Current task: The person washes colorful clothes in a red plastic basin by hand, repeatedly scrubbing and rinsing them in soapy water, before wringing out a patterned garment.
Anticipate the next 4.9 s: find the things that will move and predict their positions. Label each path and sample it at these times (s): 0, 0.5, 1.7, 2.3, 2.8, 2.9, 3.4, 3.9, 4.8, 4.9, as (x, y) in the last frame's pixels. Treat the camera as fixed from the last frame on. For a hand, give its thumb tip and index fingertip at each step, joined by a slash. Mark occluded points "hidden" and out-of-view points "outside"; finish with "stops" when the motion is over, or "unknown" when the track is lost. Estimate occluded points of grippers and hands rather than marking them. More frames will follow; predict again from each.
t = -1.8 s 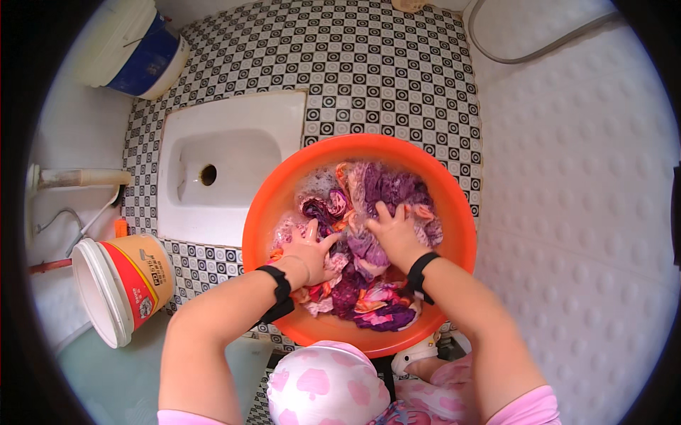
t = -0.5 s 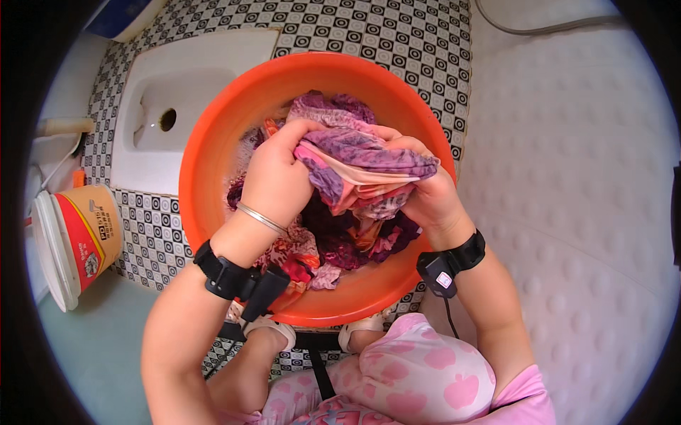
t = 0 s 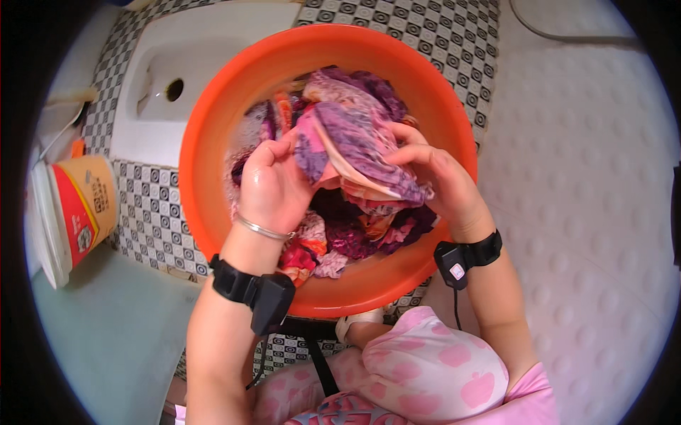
pink and purple floral garment: (343, 165) (330, 182) (339, 169) (344, 166) (343, 171) (338, 166) (386, 159) (349, 166) (398, 157) (395, 164)
left hand: (285, 130)/(323, 117) (304, 159)/(319, 139) (337, 118)/(387, 150) (332, 146)/(362, 150) (390, 198)/(392, 183) (393, 203)/(397, 194) (338, 155)/(354, 138) (320, 129)/(334, 133) (340, 176)/(339, 159) (328, 153)/(340, 129)
right hand: (416, 169)/(389, 158) (393, 168)/(394, 152) (358, 169)/(366, 124) (349, 180)/(360, 173) (386, 172)/(391, 124) (367, 188)/(377, 127) (482, 134)/(457, 114) (321, 176)/(331, 155) (513, 110)/(506, 88) (518, 90)/(510, 69)

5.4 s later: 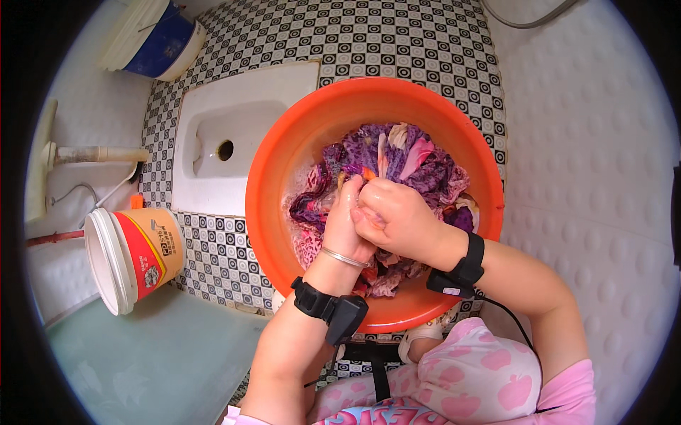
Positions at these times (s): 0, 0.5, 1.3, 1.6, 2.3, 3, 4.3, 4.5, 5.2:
pink and purple floral garment: (378, 191) (368, 208) (373, 205) (367, 214) (362, 206) (377, 210) (365, 213) (374, 212) (362, 217)
left hand: (348, 175)/(370, 182) (326, 155)/(293, 141) (379, 187)/(364, 158) (360, 174)/(353, 170) (301, 185)/(286, 158) (353, 230)/(345, 194) (356, 246)/(356, 229) (364, 215)/(370, 202) (347, 163)/(331, 151)
right hand: (353, 217)/(368, 209) (404, 178)/(425, 125) (380, 195)/(375, 156) (398, 220)/(389, 157) (453, 159)/(438, 140) (395, 220)/(396, 190) (390, 244)/(390, 230) (379, 213)/(381, 203) (352, 157)/(365, 139)

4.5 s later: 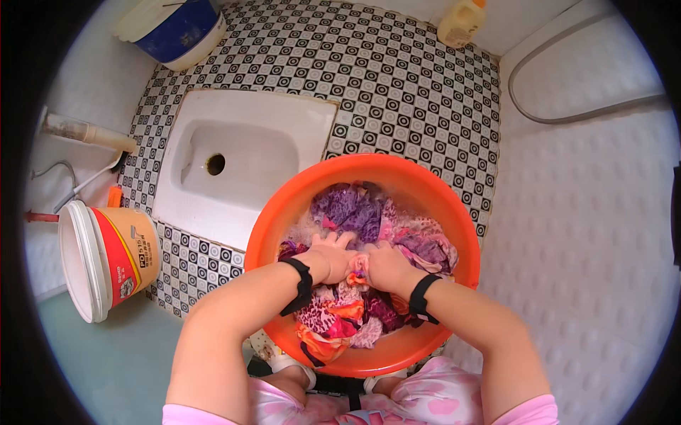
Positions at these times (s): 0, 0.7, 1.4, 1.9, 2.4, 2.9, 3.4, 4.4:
pink and purple floral garment: (359, 266) (348, 269) (359, 274) (361, 274) (351, 283) (352, 289) (347, 274) (344, 289)
left hand: (351, 268)/(356, 255) (344, 218)/(327, 200) (359, 291)/(354, 273) (360, 241)/(354, 207) (340, 299)/(340, 283) (344, 293)/(337, 278) (333, 227)/(312, 215) (346, 276)/(334, 253)
right hand: (364, 267)/(366, 258) (349, 212)/(362, 194) (371, 293)/(375, 278) (396, 252)/(409, 228) (379, 291)/(372, 271) (366, 280)/(366, 263) (384, 224)/(408, 215) (361, 272)/(361, 269)

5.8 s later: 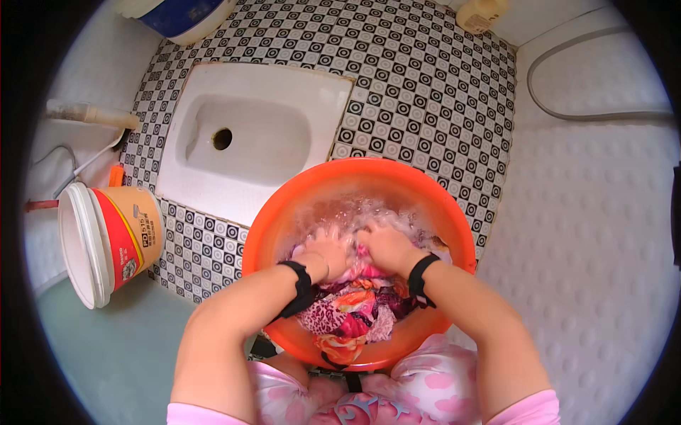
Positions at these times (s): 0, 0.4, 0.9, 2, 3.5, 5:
pink and purple floral garment: (356, 282) (365, 272) (358, 281) (356, 270) (356, 253) (350, 275)
left hand: (353, 263)/(347, 243) (382, 211)/(364, 204) (353, 292)/(361, 249) (375, 295)/(365, 269) (350, 242)/(344, 191) (318, 284)/(290, 264)
right hand: (366, 254)/(365, 245) (391, 209)/(403, 199) (386, 296)/(371, 261) (393, 276)/(373, 231) (379, 233)/(368, 186) (386, 228)/(368, 211)

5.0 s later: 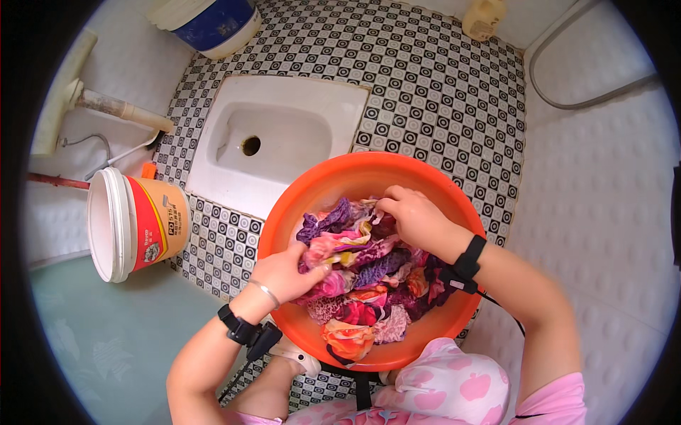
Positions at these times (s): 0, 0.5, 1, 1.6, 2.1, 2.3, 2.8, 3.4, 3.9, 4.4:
pink and purple floral garment: (360, 268) (366, 264) (360, 252) (349, 270) (356, 274) (363, 269) (359, 271) (368, 272) (366, 265) (369, 287)
left hand: (327, 273)/(303, 256) (359, 272)/(349, 242) (348, 218)/(326, 211) (348, 271)/(329, 249) (349, 259)/(341, 256) (350, 242)/(343, 242) (353, 263)/(352, 256) (364, 269)/(359, 257) (348, 206)/(321, 191) (367, 317)/(362, 280)
right hand: (396, 223)/(379, 206) (378, 285)/(378, 257) (386, 232)/(383, 222) (350, 245)/(349, 229) (369, 255)/(371, 233) (368, 231)/(372, 214) (379, 263)/(371, 243) (377, 262)/(382, 248) (386, 199)/(390, 181) (402, 316)/(389, 295)

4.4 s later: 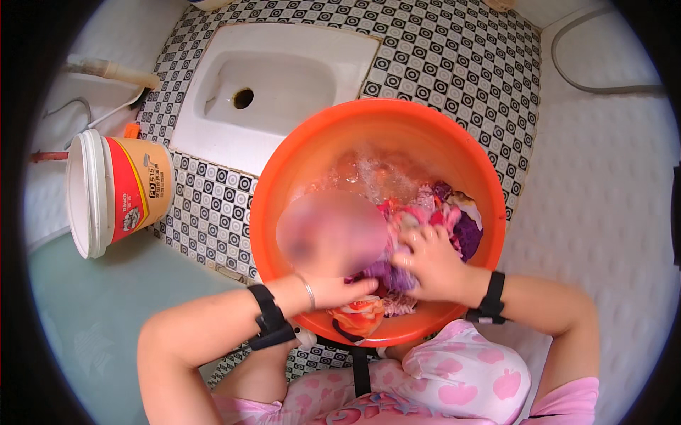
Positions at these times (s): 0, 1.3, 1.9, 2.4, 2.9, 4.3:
pink and purple floral garment: (372, 253) (380, 231) (359, 207) (347, 212) (352, 212) (342, 214)
purple, cream and brown patterned garment: (464, 223) (457, 230) (415, 140) (400, 213) (403, 168) (418, 166)
left hand: (369, 287)/(365, 245) (385, 210)/(416, 183) (312, 205)/(303, 171) (311, 258)/(357, 206) (326, 231)/(349, 166) (276, 242)/(273, 222)
right hand: (407, 286)/(394, 262) (417, 230)/(428, 194) (403, 172)/(422, 130) (391, 260)/(381, 237) (417, 185)/(413, 165) (411, 188)/(435, 134)

